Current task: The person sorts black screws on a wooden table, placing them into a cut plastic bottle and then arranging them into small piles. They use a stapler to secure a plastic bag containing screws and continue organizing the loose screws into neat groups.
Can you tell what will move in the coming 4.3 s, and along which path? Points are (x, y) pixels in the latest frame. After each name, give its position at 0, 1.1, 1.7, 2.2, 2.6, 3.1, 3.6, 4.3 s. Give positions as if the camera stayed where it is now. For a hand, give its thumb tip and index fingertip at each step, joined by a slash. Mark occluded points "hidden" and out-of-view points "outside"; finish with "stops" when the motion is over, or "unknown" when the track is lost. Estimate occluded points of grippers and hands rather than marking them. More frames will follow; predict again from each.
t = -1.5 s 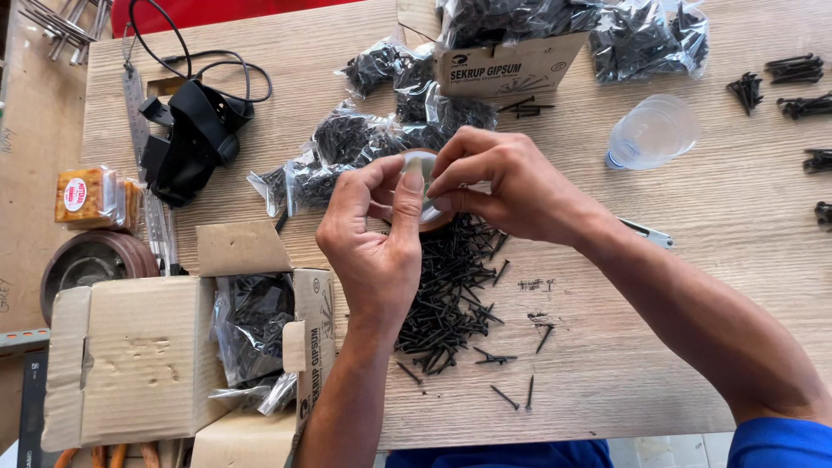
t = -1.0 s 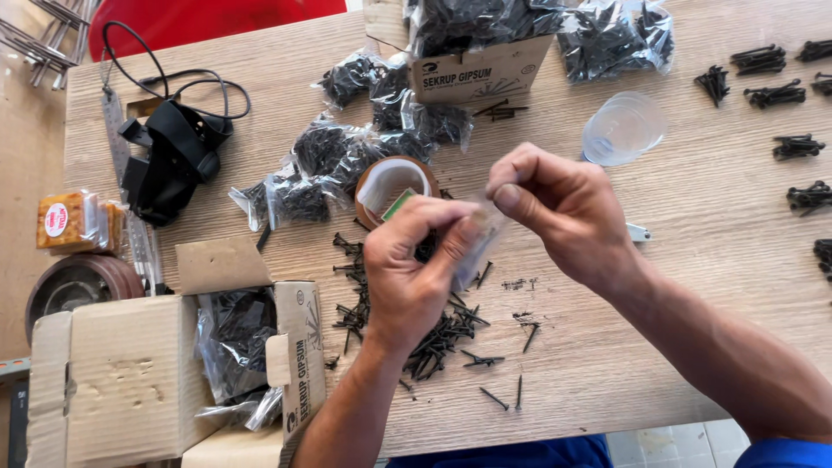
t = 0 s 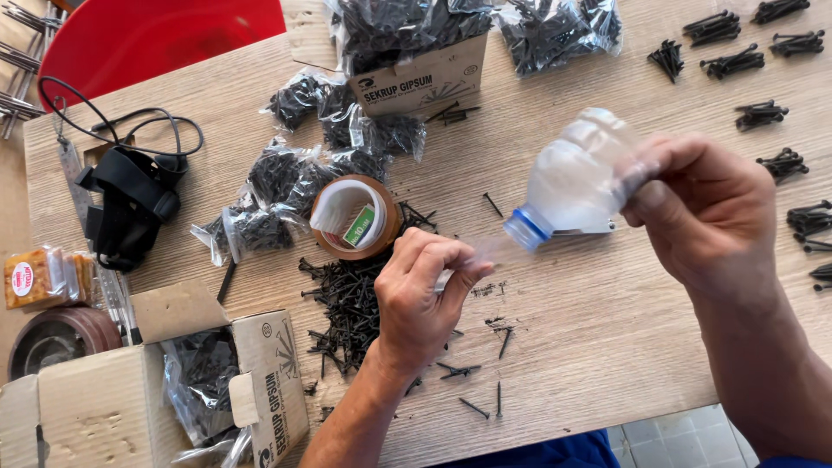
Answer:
cut plastic bottle funnel: (575, 178) (563, 187) (540, 215) (514, 222) (502, 216) (495, 220) (518, 226) (569, 182)
small clear plastic bag: (486, 250) (490, 247) (488, 270) (497, 289) (495, 292) (495, 302) (472, 292) hidden
bunch of black screws: (667, 58) (667, 58) (667, 58) (667, 58) (667, 58) (667, 58) (667, 58) (643, 86)
left hand: (490, 261)/(467, 258) (491, 266)/(471, 242) (487, 268)/(488, 243) (498, 269)/(499, 242) (494, 258)/(485, 222) (501, 272)/(502, 251) (497, 269)/(475, 231) (530, 219)/(514, 176)
right hand: (641, 195)/(642, 174) (622, 208)/(623, 190) (595, 236)/(593, 224) (553, 241)/(544, 211) (514, 262)/(531, 186) (516, 259)/(518, 189) (664, 88)/(678, 68) (672, 87)/(673, 79)

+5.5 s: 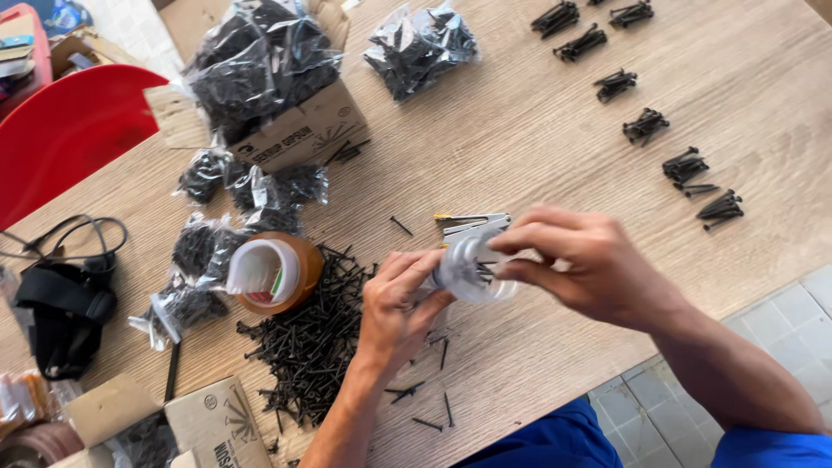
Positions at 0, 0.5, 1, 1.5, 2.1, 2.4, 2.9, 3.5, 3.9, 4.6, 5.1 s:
cut plastic bottle funnel: (476, 265) (407, 297) (519, 293) (536, 288) (546, 271) (542, 271) (523, 253) (521, 255) (519, 252) (531, 267) (531, 261)
small clear plastic bag: hidden (461, 307) hidden hidden hidden hidden (486, 303) (481, 305) (481, 304) (482, 313) (484, 313)
bunch of black screws: (720, 208) (720, 208) (714, 222) (696, 235) (608, 258) (576, 256) (537, 249) hidden hidden hidden hidden
bunch of black screws: (684, 166) (684, 166) (684, 166) (684, 166) (684, 166) (684, 166) (684, 166) (684, 166) (684, 166) (684, 166) (669, 177)
left hand: (458, 288)/(450, 253) (426, 315)/(422, 275) (495, 319)/(487, 278) (515, 314)/(506, 276) (521, 298)/(507, 270) (522, 298)/(511, 260) (507, 288)/(502, 245) (502, 286)/(497, 245) (501, 285)/(494, 244) (510, 296)/(503, 255) (510, 290)/(500, 253)
right hand: (493, 269)/(488, 256) (728, 235)/(713, 203) (710, 233)/(710, 217) (695, 244)/(703, 240) (607, 261)/(619, 259) (567, 273)/(567, 247) (579, 273)/(584, 265) (561, 271)/(574, 269) (568, 249)/(569, 238) (637, 217)/(646, 206) (664, 197)/(670, 174)

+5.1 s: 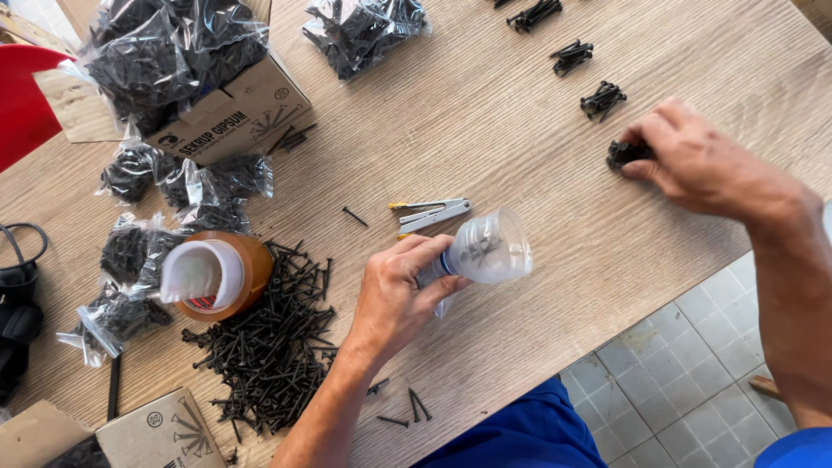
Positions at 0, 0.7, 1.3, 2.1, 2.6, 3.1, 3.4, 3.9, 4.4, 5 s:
cut plastic bottle funnel: (489, 248) (484, 244) (483, 243) (449, 240) (415, 263) (481, 268) (446, 258) (425, 241) (464, 225) (491, 228)
small clear plastic bag: (443, 306) (445, 302) (444, 303) (430, 295) hidden hidden hidden hidden hidden hidden
bunch of black screws: (627, 153) (550, 195) (549, 191) (442, 241) hidden hidden hidden hidden hidden hidden
bunch of black screws: (602, 100) (602, 100) (602, 100) (602, 100) (602, 100) (602, 100) (602, 100) (602, 100) (586, 118) (571, 137)
left hand: (469, 280)/(458, 242) (465, 276)/(450, 243) (466, 274)/(451, 241) (449, 274)/(437, 228) (421, 282)/(408, 240) (463, 282)/(453, 238) (442, 286)/(433, 239) (425, 289)/(421, 236) (453, 265)/(438, 246) (478, 266)/(460, 241)
right hand: (622, 174)/(628, 149) (560, 203)/(555, 182) (555, 204)/(543, 181) (509, 273)/(505, 230) (530, 253)/(508, 243) (505, 289)/(493, 283) (538, 283)/(522, 261) (621, 102)/(588, 87) (605, 118)/(606, 127) (590, 140)/(591, 140)

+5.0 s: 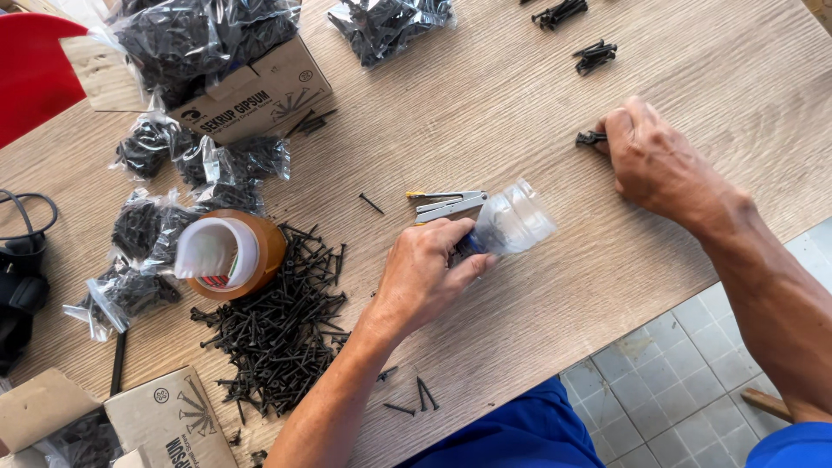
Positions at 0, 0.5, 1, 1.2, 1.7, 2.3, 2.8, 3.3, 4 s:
cut plastic bottle funnel: (510, 222) (506, 222) (509, 229) (510, 230) (504, 221) (496, 220) (488, 215) (524, 105) (533, 100)
bunch of black screws: (590, 138) (584, 138) (503, 231) (508, 230) hidden hidden hidden hidden hidden
bunch of black screws: (595, 56) (595, 56) (595, 56) (595, 56) (595, 56) (595, 56) (595, 56) (592, 57) (575, 87)
left hand: (495, 259)/(477, 235) (492, 259)/(476, 237) (495, 263)/(487, 223) (494, 264)/(490, 219) (483, 263)/(482, 212) (480, 256)/(473, 210) (480, 249)/(472, 202) (526, 178)/(527, 141) (505, 127)/(495, 106)
right hand: (609, 142)/(610, 143) (617, 140)/(610, 144) (531, 241)/(524, 221) (544, 247)/(527, 206) (577, 68)/(571, 61) (524, 109)/(545, 97) (506, 227)/(495, 210) (596, 78)/(582, 38) (584, 90)/(598, 86)

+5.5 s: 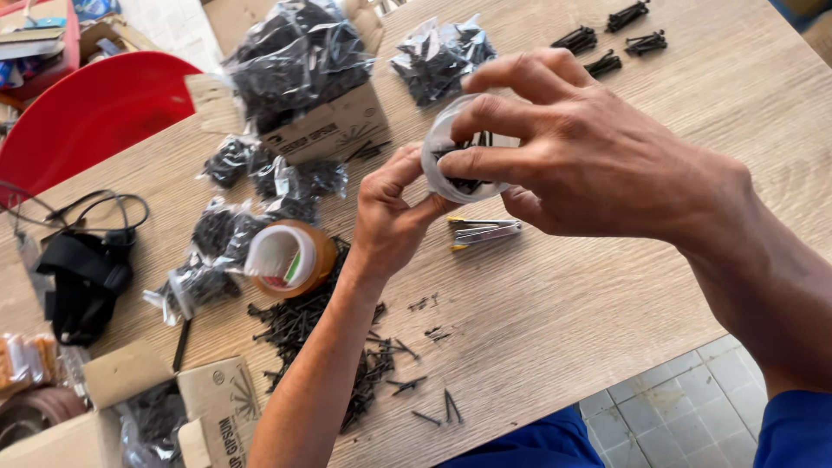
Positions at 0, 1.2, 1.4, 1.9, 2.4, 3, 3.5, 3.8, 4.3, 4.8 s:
cut plastic bottle funnel: (465, 148) (424, 234) (383, 214) (402, 219) (411, 222) (424, 229) (428, 231) (433, 217) (478, 134) (462, 136)
small clear plastic bag: hidden hidden (424, 266) (430, 270) hidden hidden hidden (404, 268) (418, 257) (416, 269)
left hand: (466, 190)/(460, 154) (433, 269)/(414, 229) (412, 258)/(395, 220) (425, 260)/(414, 235) (419, 256)/(408, 232) (429, 260)/(410, 225) (431, 262)/(412, 226) (429, 259)/(403, 217) (407, 248)/(408, 241) (416, 253)/(413, 255)
right hand: (496, 188)/(446, 167) (443, 288)/(424, 274) (450, 290)/(437, 197) (472, 229)/(456, 167) (475, 224)/(464, 163) (483, 224)/(473, 166) (471, 267)/(457, 199) (467, 249)/(470, 219) (482, 166)/(493, 146) (429, 254)/(428, 248)

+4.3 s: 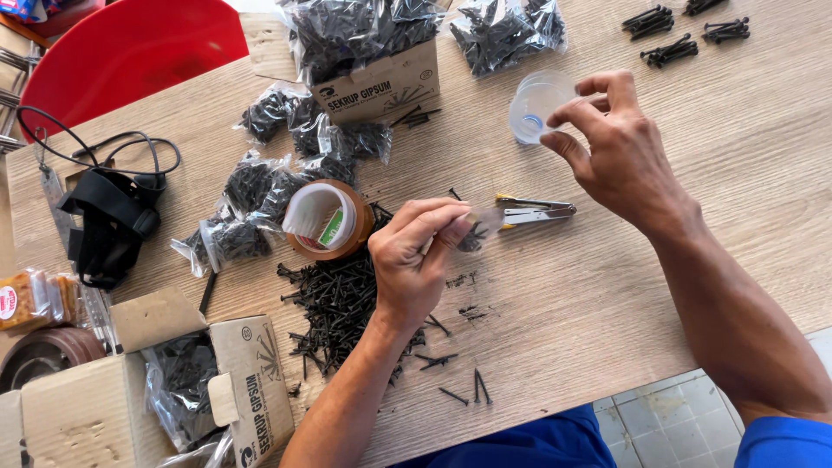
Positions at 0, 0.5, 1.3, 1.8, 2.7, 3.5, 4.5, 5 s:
small clear plastic bag: (476, 229) (470, 241) (462, 235) (468, 245) (461, 252) (469, 245) stops
left hand: (465, 218)/(467, 211) (475, 224)/(470, 226) (441, 217)/(457, 207) (462, 227)/(462, 225) (446, 230)/(442, 209) (470, 231)/(473, 219) (465, 231)/(461, 224) (462, 233)/(462, 224)
right hand: (542, 143)/(555, 122) (484, 228)/(484, 221) (480, 237)/(475, 203) (483, 230)/(486, 220) (477, 252)/(470, 237) (482, 231)/(477, 218) (485, 229)/(487, 228) (483, 226)/(477, 219)

